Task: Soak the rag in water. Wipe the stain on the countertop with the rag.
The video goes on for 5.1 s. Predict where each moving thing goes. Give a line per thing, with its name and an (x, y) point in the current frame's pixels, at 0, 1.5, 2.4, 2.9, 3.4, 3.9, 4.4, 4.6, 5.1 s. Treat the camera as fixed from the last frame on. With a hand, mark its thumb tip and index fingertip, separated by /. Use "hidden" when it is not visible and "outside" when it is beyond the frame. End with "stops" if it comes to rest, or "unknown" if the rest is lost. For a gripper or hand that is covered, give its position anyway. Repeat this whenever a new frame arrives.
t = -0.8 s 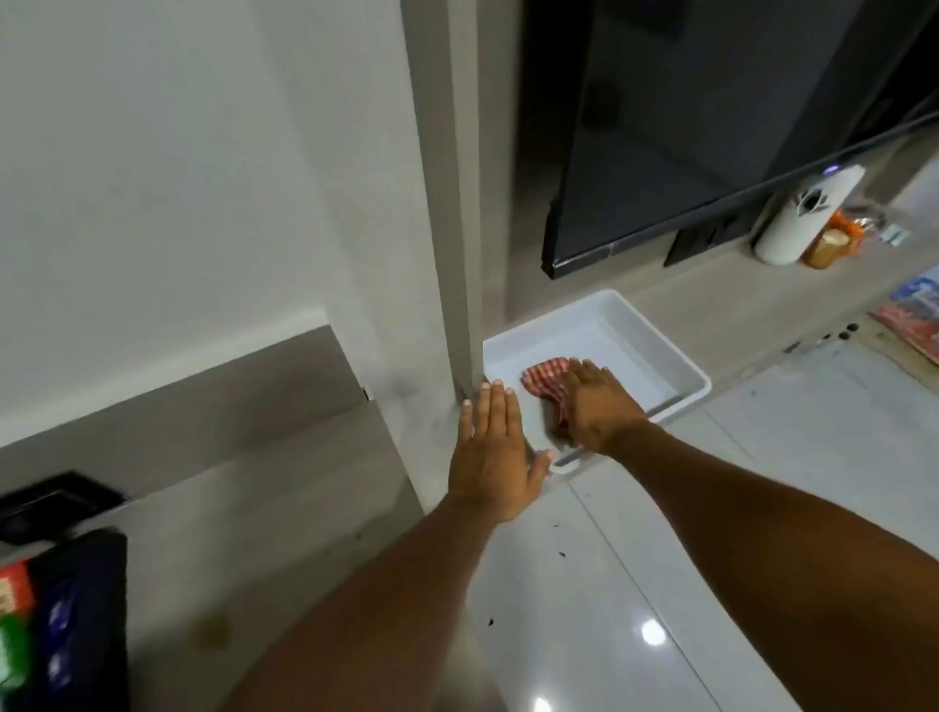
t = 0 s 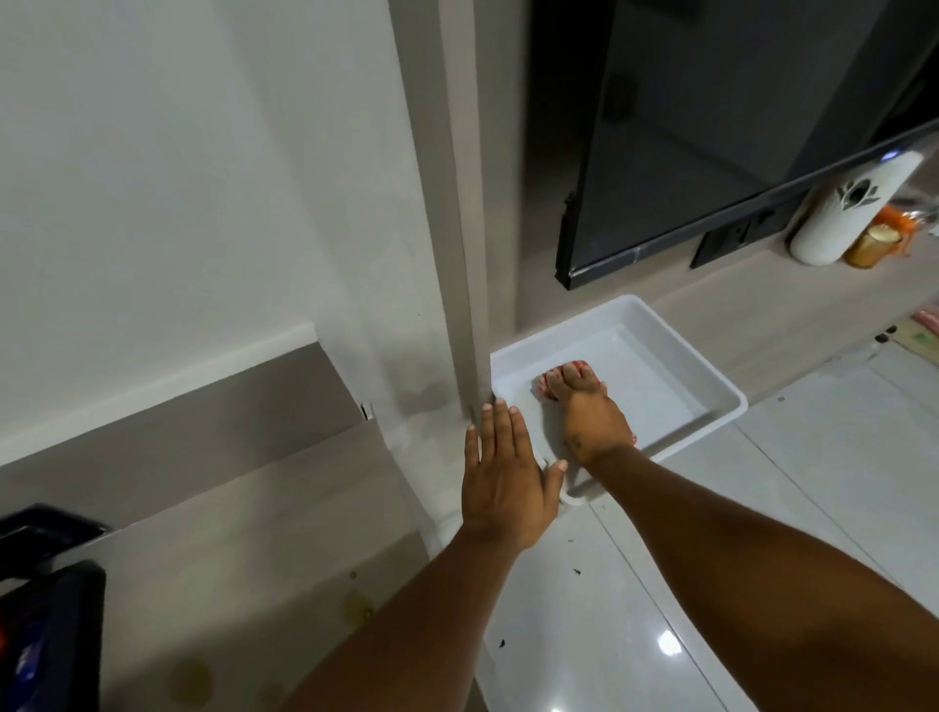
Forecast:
red and white checked rag: (578, 391) (392, 616) (277, 583) (195, 674) outside outside outside outside outside
left hand: (562, 458)/(510, 404) outside outside outside outside outside outside outside outside
right hand: (541, 405)/(554, 371) (329, 624)/(379, 562) (216, 647)/(251, 561) outside/(171, 673) outside outside outside outside outside

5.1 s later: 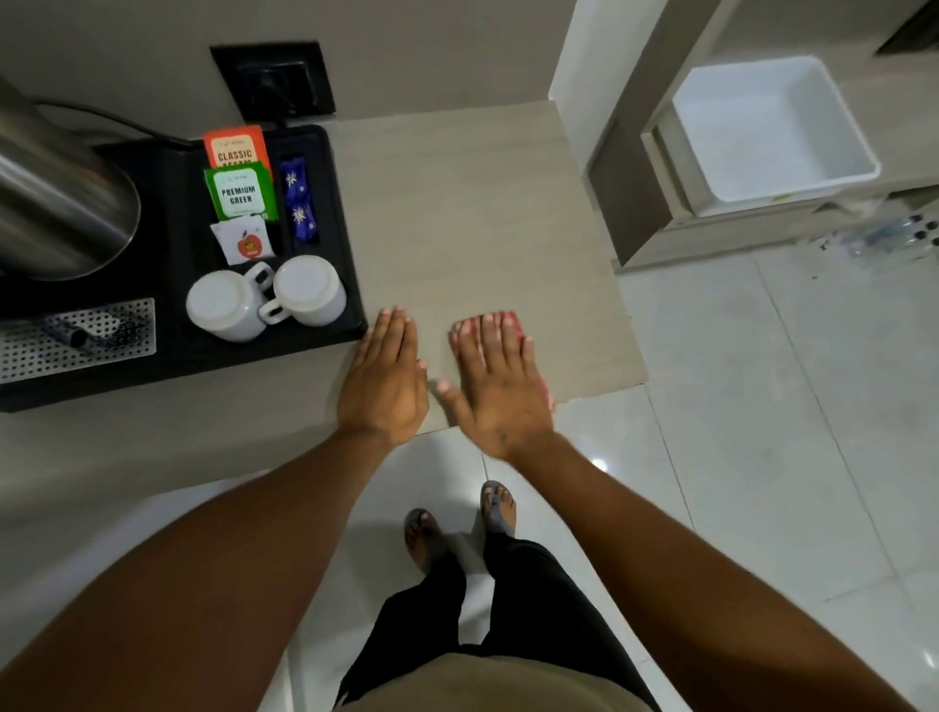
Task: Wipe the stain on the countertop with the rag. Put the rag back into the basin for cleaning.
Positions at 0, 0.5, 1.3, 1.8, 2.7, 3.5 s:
red and white checked rag: (499, 351) (522, 273) (447, 246) (479, 315) (663, 269) (734, 129)
left hand: (419, 360)/(406, 318) (431, 362)/(406, 312) (434, 362)/(410, 312) (433, 362)/(409, 314) (578, 264)/(559, 210) (700, 149)/(680, 108)
right hand: (445, 379)/(470, 327) (476, 288)/(501, 246) (421, 291)/(418, 242) (450, 341)/(451, 294) (633, 272)/(633, 230) (681, 148)/(719, 91)

